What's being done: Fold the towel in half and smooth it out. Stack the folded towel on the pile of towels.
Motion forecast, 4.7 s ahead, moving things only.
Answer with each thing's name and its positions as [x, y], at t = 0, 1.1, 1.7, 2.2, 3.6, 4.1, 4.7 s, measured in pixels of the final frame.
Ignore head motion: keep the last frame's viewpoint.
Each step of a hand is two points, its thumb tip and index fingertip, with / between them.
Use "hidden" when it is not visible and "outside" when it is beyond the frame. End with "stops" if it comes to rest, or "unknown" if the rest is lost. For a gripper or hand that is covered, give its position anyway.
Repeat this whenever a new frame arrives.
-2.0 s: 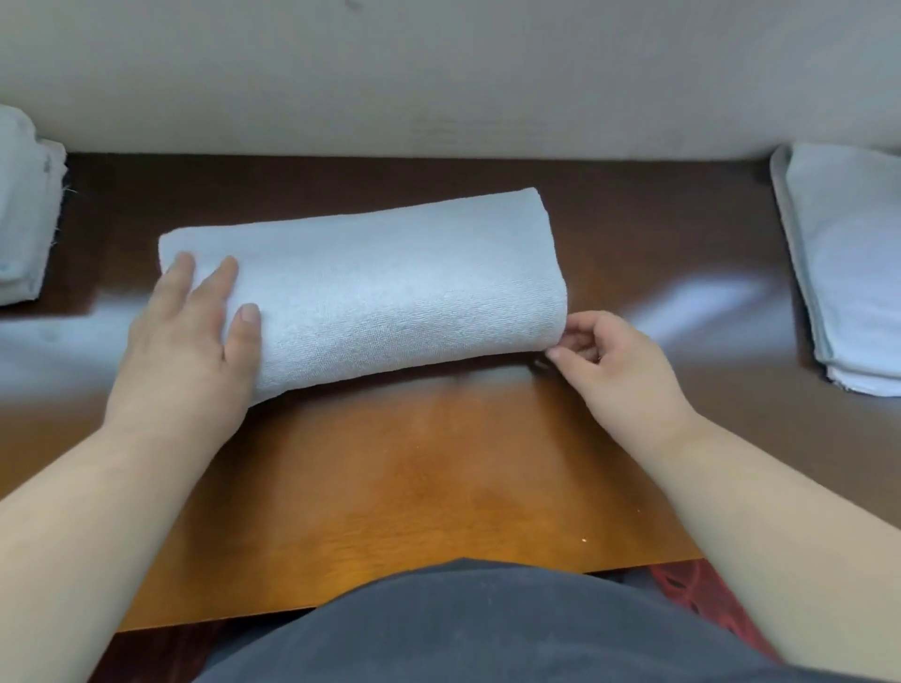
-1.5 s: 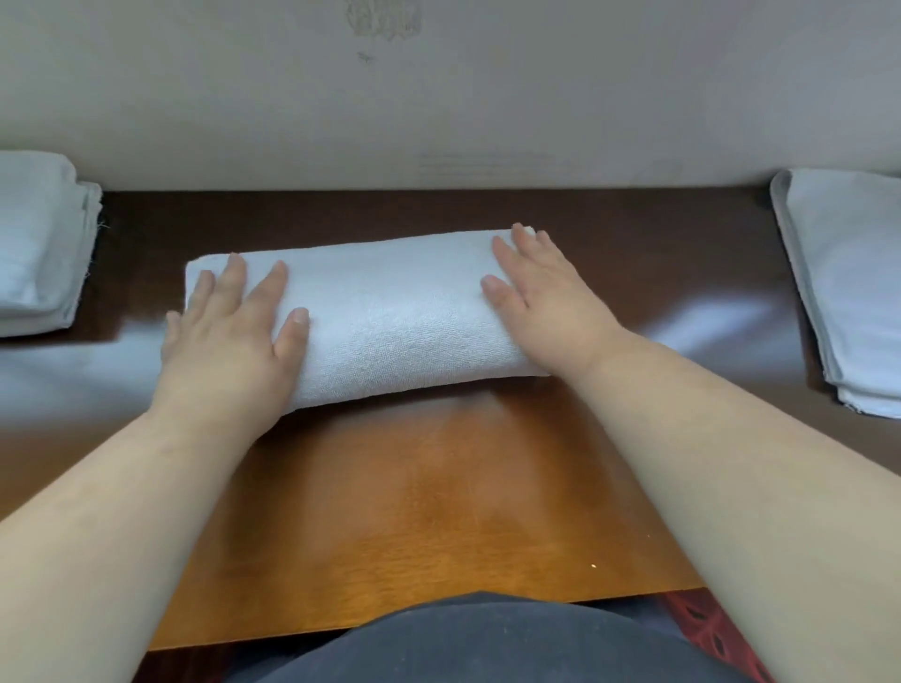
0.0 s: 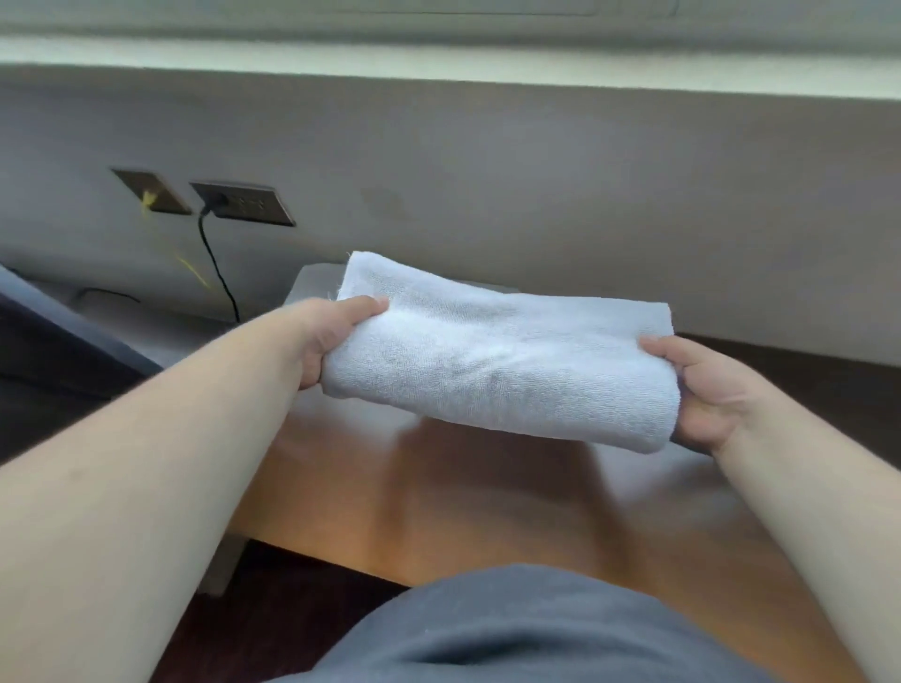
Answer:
white folded towel: [500, 359] [397, 288] [394, 292] stops
left hand: [394, 306]/[384, 323] [315, 248]/[317, 263] [322, 246]/[307, 225] [369, 283]/[361, 254] unknown
right hand: [632, 345]/[605, 347] [508, 274]/[511, 281] [484, 266]/[506, 249] [417, 293]/[463, 262] unknown

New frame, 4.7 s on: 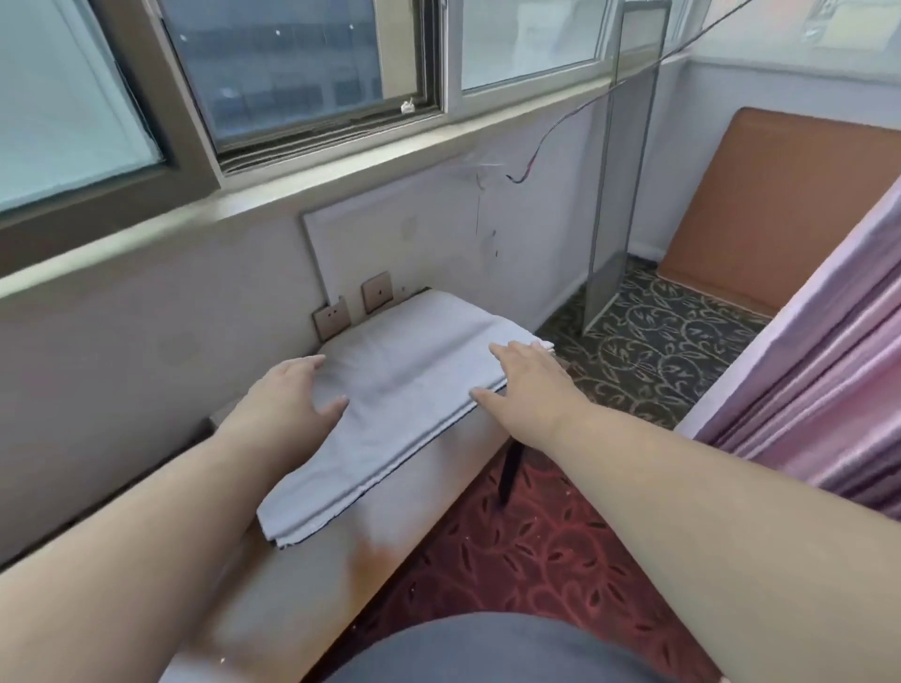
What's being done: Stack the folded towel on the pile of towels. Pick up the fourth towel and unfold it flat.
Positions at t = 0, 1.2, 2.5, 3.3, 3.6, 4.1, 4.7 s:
white towel with frayed edge: [387, 401] [387, 401] [372, 346] [72, 627] outside outside outside
left hand: [342, 393]/[318, 350] [363, 357]/[342, 345] [376, 328]/[366, 333] outside outside unknown
right hand: [473, 386]/[495, 341] [415, 337]/[411, 318] [407, 329]/[413, 305] [85, 594]/[80, 567] outside outside outside

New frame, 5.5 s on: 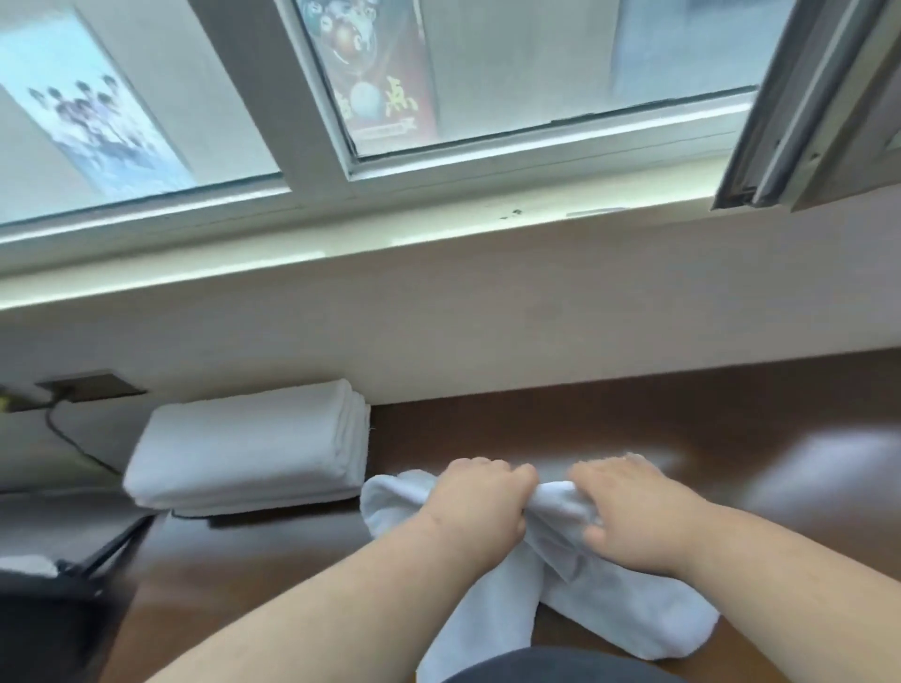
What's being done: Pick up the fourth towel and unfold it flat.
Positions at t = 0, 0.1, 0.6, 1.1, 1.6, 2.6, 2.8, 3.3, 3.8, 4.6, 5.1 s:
white towel with frayed edge: [549, 549] [547, 543] [561, 552] [562, 514] [584, 513] [548, 527] [548, 527] [562, 523] [622, 513] [578, 494] [539, 492]
left hand: [512, 503]/[512, 493] [507, 503]/[507, 491] [598, 495]/[571, 465] [584, 415]/[583, 427] [601, 380]/[598, 354] [547, 513]/[532, 478] [438, 555]/[411, 525] [457, 482]/[454, 486] [545, 463]/[549, 489] [453, 458]/[430, 434] [409, 500]/[396, 508]
right hand: [589, 522]/[589, 507] [603, 517]/[581, 502] [596, 490]/[601, 487] [612, 494]/[596, 474] [671, 429]/[662, 440] [577, 506]/[556, 470] [481, 499]/[464, 469] [498, 491]/[499, 450] [538, 472]/[544, 437] [538, 470]/[540, 425] [439, 494]/[431, 456]

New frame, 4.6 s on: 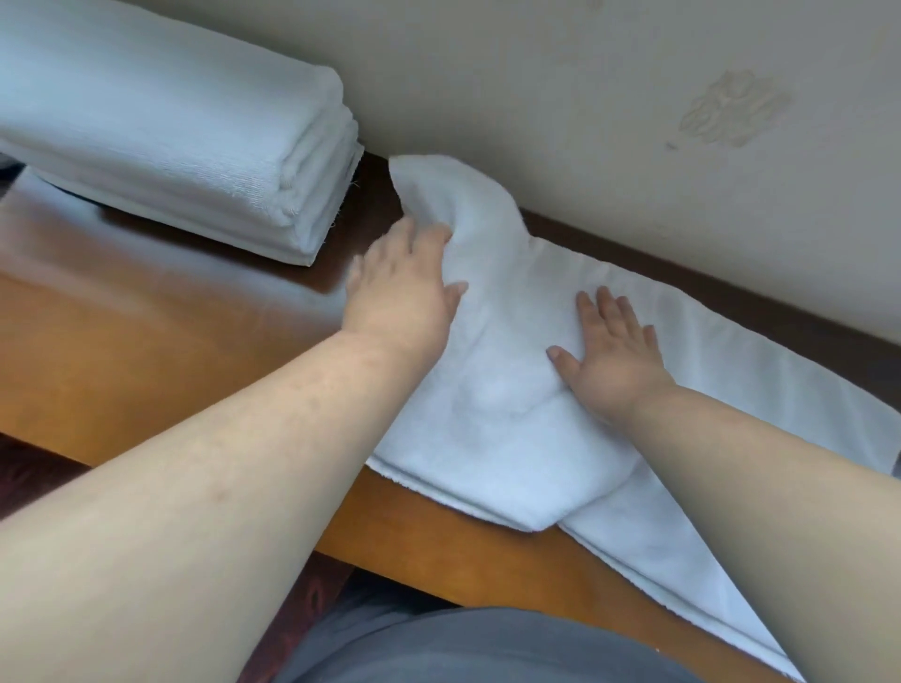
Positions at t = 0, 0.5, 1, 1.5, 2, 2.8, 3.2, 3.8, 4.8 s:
white towel with frayed edge: [591, 394] [549, 373] [504, 374] [530, 385] [555, 372] [600, 436] [640, 455] [690, 472] [642, 473]
left hand: [459, 279]/[440, 231] [374, 305]/[353, 305] [331, 331]/[310, 327] [316, 394]/[274, 375] [343, 268]/[366, 226] [592, 527]/[617, 496] [758, 633]/[761, 585] [812, 600]/[830, 590] [560, 544]/[562, 518]
right hand: [554, 343]/[585, 290] [417, 316]/[426, 262] [411, 322]/[425, 261] [409, 351]/[409, 275] [318, 453]/[315, 356] [628, 578]/[660, 522] [843, 634]/[854, 623] outside [649, 561]/[645, 530]

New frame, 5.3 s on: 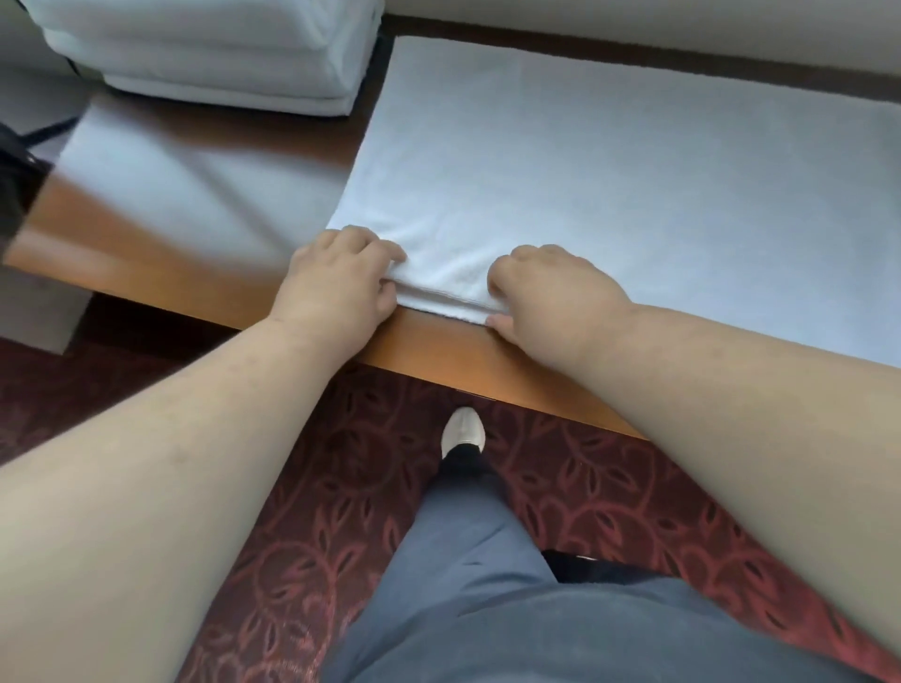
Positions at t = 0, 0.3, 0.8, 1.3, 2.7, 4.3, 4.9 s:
white towel with frayed edge: [662, 211] [637, 203] [701, 204] [701, 204] outside [511, 179] [542, 204]
left hand: [377, 281]/[392, 253] [323, 283]/[337, 274] [481, 236]/[501, 224] [742, 306]/[760, 298] outside [399, 61]/outside [499, 182]/[532, 113]
right hand: [492, 302]/[495, 283] [503, 292]/[505, 293] [646, 269]/[645, 229] [874, 357]/[891, 323] outside [332, 209]/[353, 215] [595, 129]/[594, 96]

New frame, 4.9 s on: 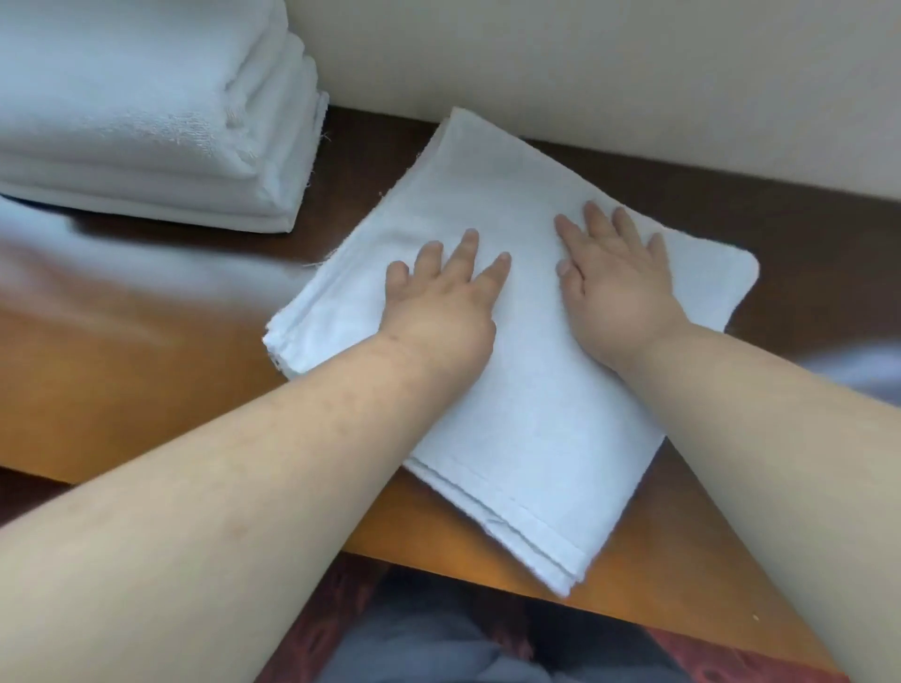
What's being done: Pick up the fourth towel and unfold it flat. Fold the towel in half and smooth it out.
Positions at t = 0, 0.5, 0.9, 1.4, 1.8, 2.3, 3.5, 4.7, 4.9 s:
white towel with frayed edge: [514, 338] [599, 341] [578, 343] [563, 335] [580, 328] [580, 328] [623, 313] [606, 255] [606, 255]
left hand: [465, 317]/[498, 241] [597, 325]/[633, 278] [593, 306]/[617, 251] [568, 246]/[568, 182] [522, 323]/[518, 257] [487, 497]/[488, 395] [446, 232]/[444, 236] [595, 240]/[586, 173] [520, 200]/[495, 139]
right hand: [567, 259]/[564, 216] [629, 354]/[663, 298] [626, 316]/[634, 262] [642, 232]/[674, 189] [693, 304]/[751, 264] [697, 529]/[721, 443] [891, 328]/[897, 314] [686, 230]/[733, 179] [712, 227]/[762, 184]

